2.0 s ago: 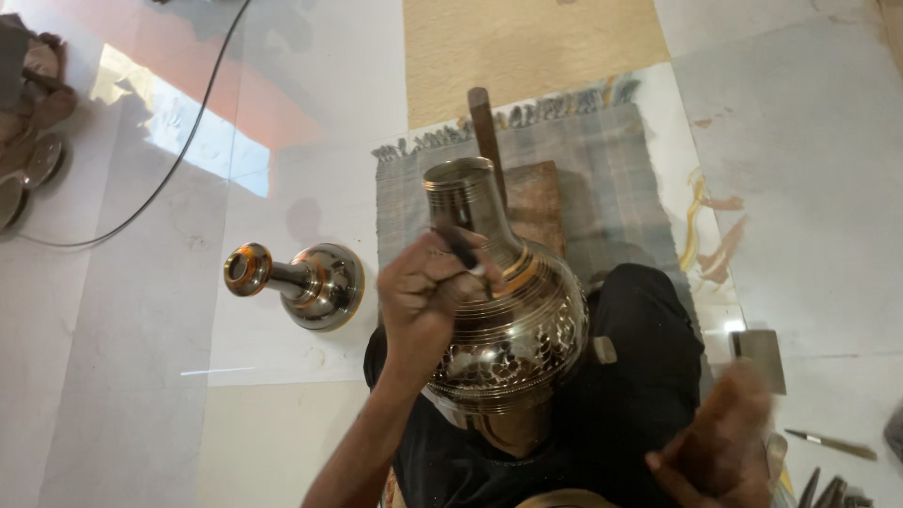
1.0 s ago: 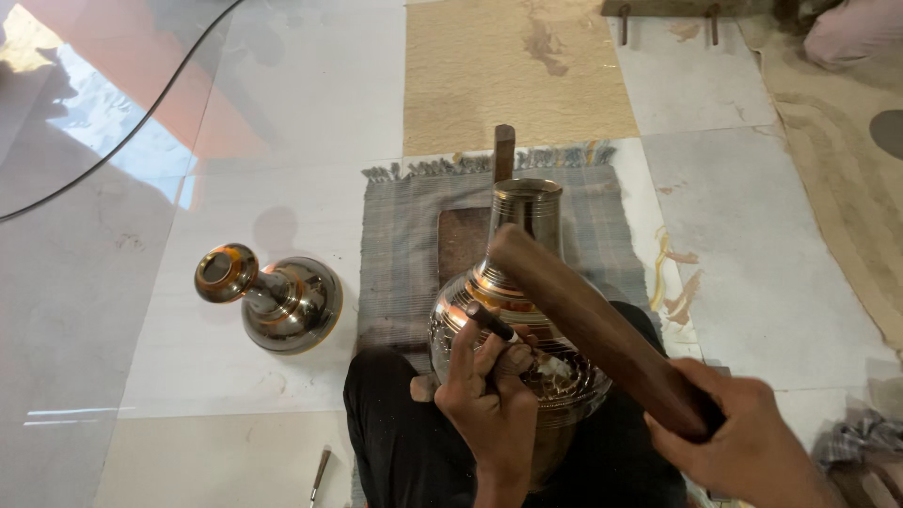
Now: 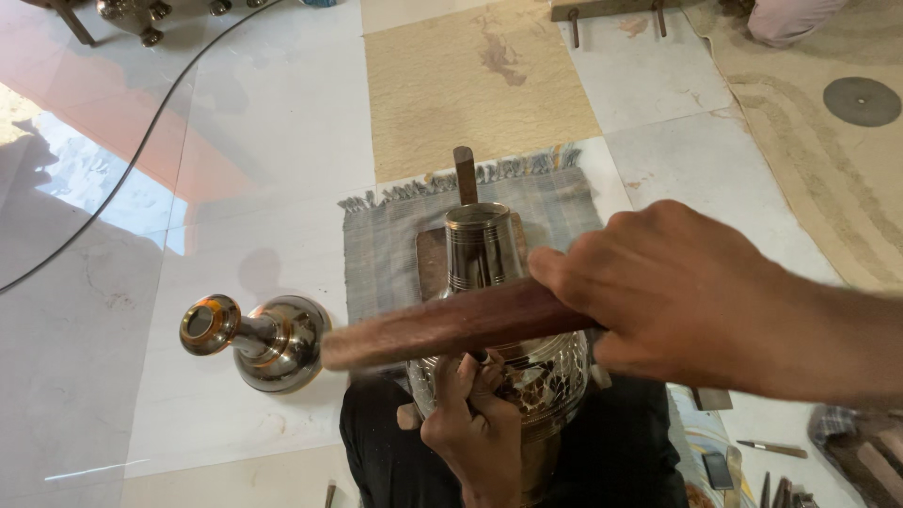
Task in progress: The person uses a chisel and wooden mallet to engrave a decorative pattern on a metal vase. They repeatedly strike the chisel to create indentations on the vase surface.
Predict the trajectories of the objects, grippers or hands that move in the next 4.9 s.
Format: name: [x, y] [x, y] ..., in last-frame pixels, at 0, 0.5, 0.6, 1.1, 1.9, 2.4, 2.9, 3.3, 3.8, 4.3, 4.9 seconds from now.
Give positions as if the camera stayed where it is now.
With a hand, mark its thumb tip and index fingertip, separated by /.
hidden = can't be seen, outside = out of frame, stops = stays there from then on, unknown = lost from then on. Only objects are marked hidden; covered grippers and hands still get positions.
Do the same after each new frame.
wooden mallet stick: [480, 320] [446, 296] [466, 321] [437, 291] [458, 280] [493, 318] [493, 311] [532, 266] [493, 239] [448, 296] [459, 297]
small dark-handled chisel: [481, 357] [476, 347] [483, 358] [482, 346] [494, 349] [499, 358] [505, 356] [470, 360] [491, 364] [494, 363] [501, 356]
left hand: [467, 364]/[463, 338] [470, 389]/[456, 337] [465, 384]/[462, 342] [473, 371]/[464, 328] [472, 373]/[475, 333] [476, 374]/[483, 334] [478, 372]/[486, 336] [475, 375]/[459, 338] [475, 378]/[471, 341] [478, 373]/[472, 340] [481, 385]/[482, 338]
right hand: [607, 322]/[559, 276] [588, 326]/[549, 262] [600, 321]/[564, 273] [604, 326]/[569, 294] [601, 338]/[588, 306] [634, 345]/[619, 309] [625, 343]/[606, 306] [578, 374]/[591, 335] [590, 358]/[587, 299] [610, 381]/[592, 322] [594, 373]/[588, 321]

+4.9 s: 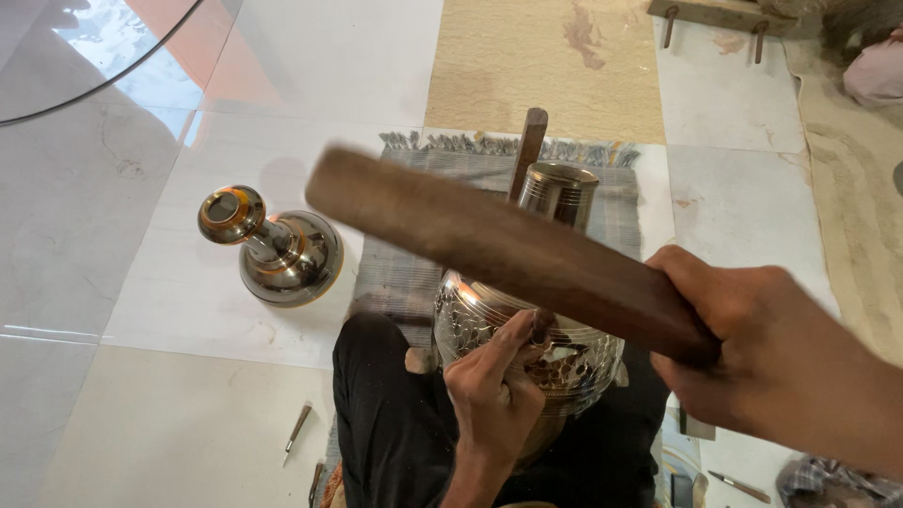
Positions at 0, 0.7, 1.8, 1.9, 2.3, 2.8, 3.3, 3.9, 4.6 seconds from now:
wooden mallet stick: [525, 261] [547, 288] [555, 303] [539, 272] [558, 305] [571, 257] [552, 293] [586, 283] [592, 288]
left hand: [507, 355]/[528, 309] [513, 348]/[520, 318] [499, 364]/[523, 318] [500, 355]/[526, 319] [497, 351]/[516, 319] [491, 350]/[511, 317] [500, 353]/[520, 315] [504, 343]/[529, 309] [500, 351]/[536, 313]
right hand: [650, 369]/[656, 318] [678, 375]/[656, 323] [695, 383]/[675, 318] [692, 391]/[678, 329] [698, 398]/[681, 347] [647, 365]/[653, 308] [680, 366]/[669, 322] [687, 370]/[689, 328] [689, 374]/[692, 332]

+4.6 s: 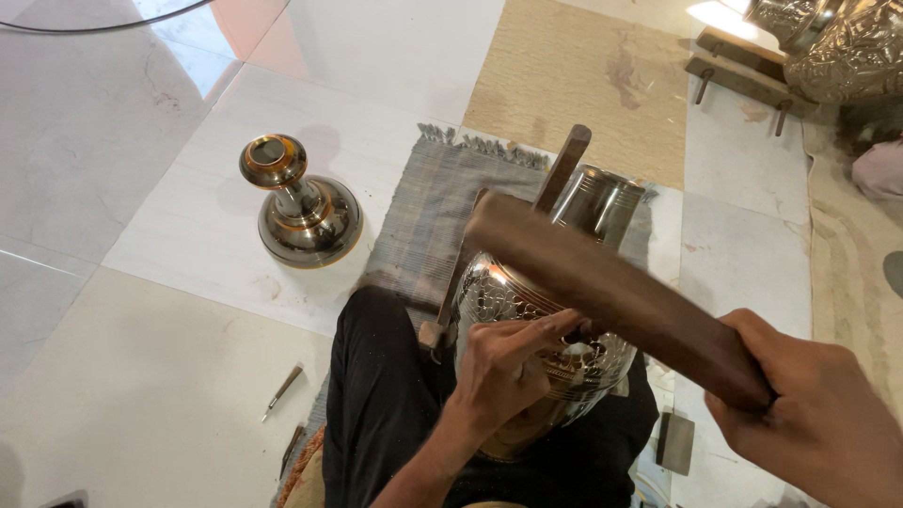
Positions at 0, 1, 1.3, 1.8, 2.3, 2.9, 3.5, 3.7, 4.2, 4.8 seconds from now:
wooden mallet stick: [624, 302] [606, 311] [654, 334] [639, 357] [671, 224] [668, 189] [633, 234] [643, 247] [634, 270] [640, 242]
small dark-handled chisel: [577, 333] [568, 344] [497, 279] [577, 277] [581, 277] [587, 279] [586, 283] [581, 280] [577, 289] [574, 278]
left hand: [529, 343]/[577, 311] [524, 345]/[572, 323] [515, 304]/[504, 263] [550, 285]/[582, 257] [556, 290]/[590, 257] [553, 294]/[594, 259] [543, 297]/[596, 267] [542, 293]/[588, 262] [531, 286]/[585, 269] [532, 279]/[580, 259]
right hand: [706, 397]/[715, 357] [686, 409]/[698, 372] [645, 405]/[660, 386] [613, 424]/[628, 403] [678, 328]/[686, 306] [680, 319]/[695, 301] [682, 340]/[692, 319] [683, 344]/[693, 323] [673, 351]/[686, 336] [691, 346]/[691, 317]

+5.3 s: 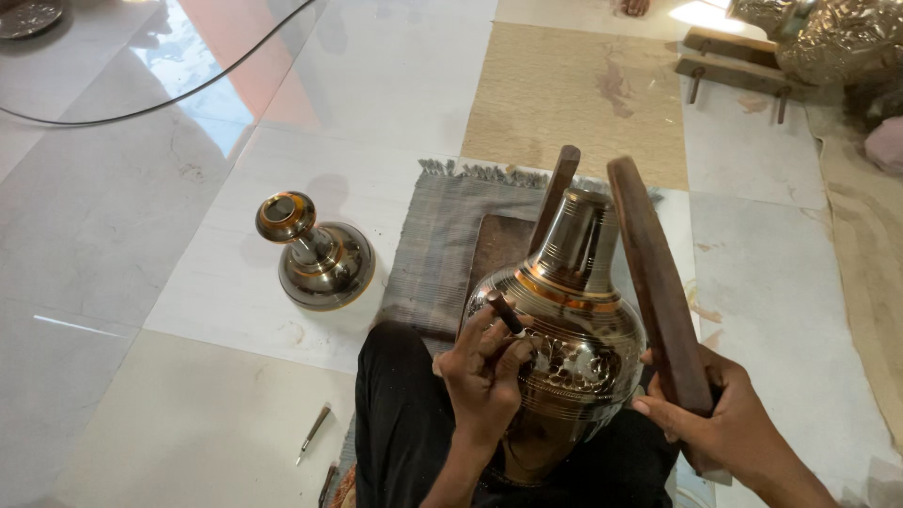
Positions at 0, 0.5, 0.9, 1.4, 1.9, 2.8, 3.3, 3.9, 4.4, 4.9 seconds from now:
wooden mallet stick: [666, 310] [547, 236] [534, 285] [523, 265] [545, 282] [558, 260] [566, 307] [572, 297] [587, 307] [628, 294]
small dark-handled chisel: [508, 316] [529, 325] [534, 326] [538, 324] [546, 329] [547, 331] [548, 340] [549, 335] [549, 340] [558, 338]
left hand: [523, 338]/[509, 306] [514, 338]/[521, 304] [514, 339]/[518, 302] [520, 334]/[530, 302] [523, 335]/[539, 310] [524, 332]/[540, 314] [530, 328]/[547, 325] [528, 331]/[546, 313] [532, 330]/[548, 316] [531, 342]/[554, 323]
right hand: [637, 400]/[646, 367] [610, 342]/[605, 274] [665, 359]/[637, 304] [665, 362]/[645, 309] [672, 369]/[653, 299] [674, 373]/[663, 309] [678, 384]/[665, 327] [654, 367]/[668, 336] [698, 395]/[700, 356] [691, 398]/[691, 345]

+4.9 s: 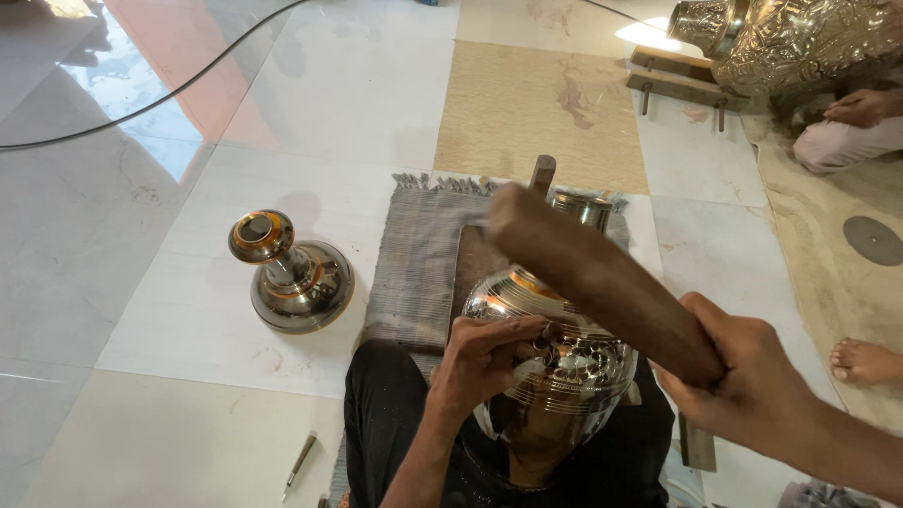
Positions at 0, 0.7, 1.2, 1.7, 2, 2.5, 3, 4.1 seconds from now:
wooden mallet stick: [610, 289] [618, 344] [680, 366] [655, 393] [733, 419] [687, 443] [603, 430] [669, 442]
small dark-handled chisel: [547, 336] [538, 352] [555, 353] [556, 362] [556, 368] [471, 221] [477, 227] [504, 316]
large engraved metal vase: [550, 347] [550, 347] [550, 347] [550, 347] [550, 347] [540, 353] [531, 346] [542, 352]
left hand: [521, 342]/[544, 321] [525, 355]/[544, 333] [519, 354]/[546, 333] [524, 360]/[544, 350] [519, 371]/[555, 343] [476, 245]/[478, 215] [478, 250]/[485, 224] [514, 348]/[512, 303]
right hand: [674, 380]/[670, 331] [710, 416]/[707, 381] [723, 438]/[718, 390] [756, 457]/[745, 423] [766, 457]/[758, 418] [602, 447]/[615, 442] [557, 448]/[564, 438] [613, 486]/[621, 474]

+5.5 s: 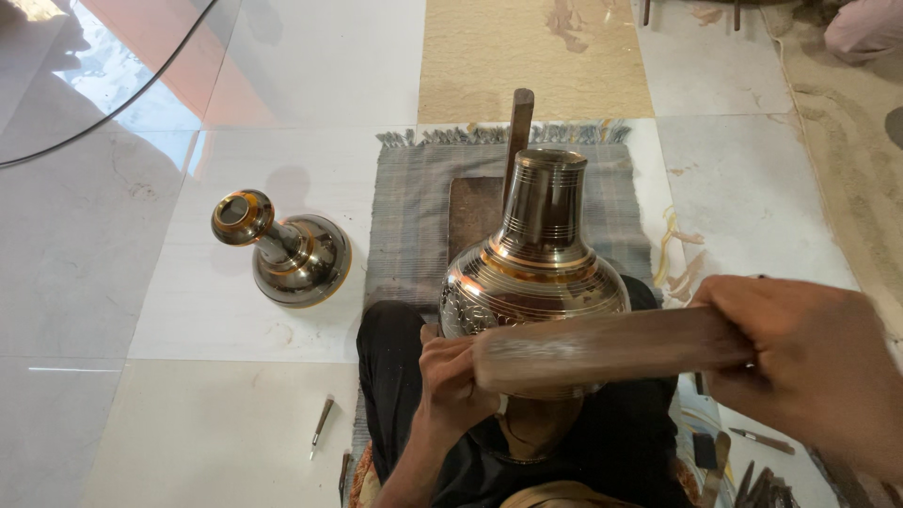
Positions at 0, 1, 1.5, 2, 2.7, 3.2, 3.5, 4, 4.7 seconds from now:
wooden mallet stick: [621, 346] [611, 247] [589, 344] [566, 292] [538, 309] [503, 306] [554, 323] [515, 299] [501, 291]
left hand: [486, 350]/[509, 344] [488, 345]/[503, 333] [487, 356]/[489, 350] [485, 337]/[497, 324] [482, 338]/[496, 331] [491, 336]/[505, 337] [482, 346]/[485, 336] [482, 331]/[489, 326] [487, 335]/[505, 333]
right hand: [722, 376]/[727, 346] [631, 340]/[640, 314] [642, 371]/[640, 330] [612, 349]/[607, 310] [618, 343]/[609, 303] [610, 355]/[595, 308] [610, 351]/[594, 314] [605, 355]/[582, 303] [614, 337]/[593, 308]

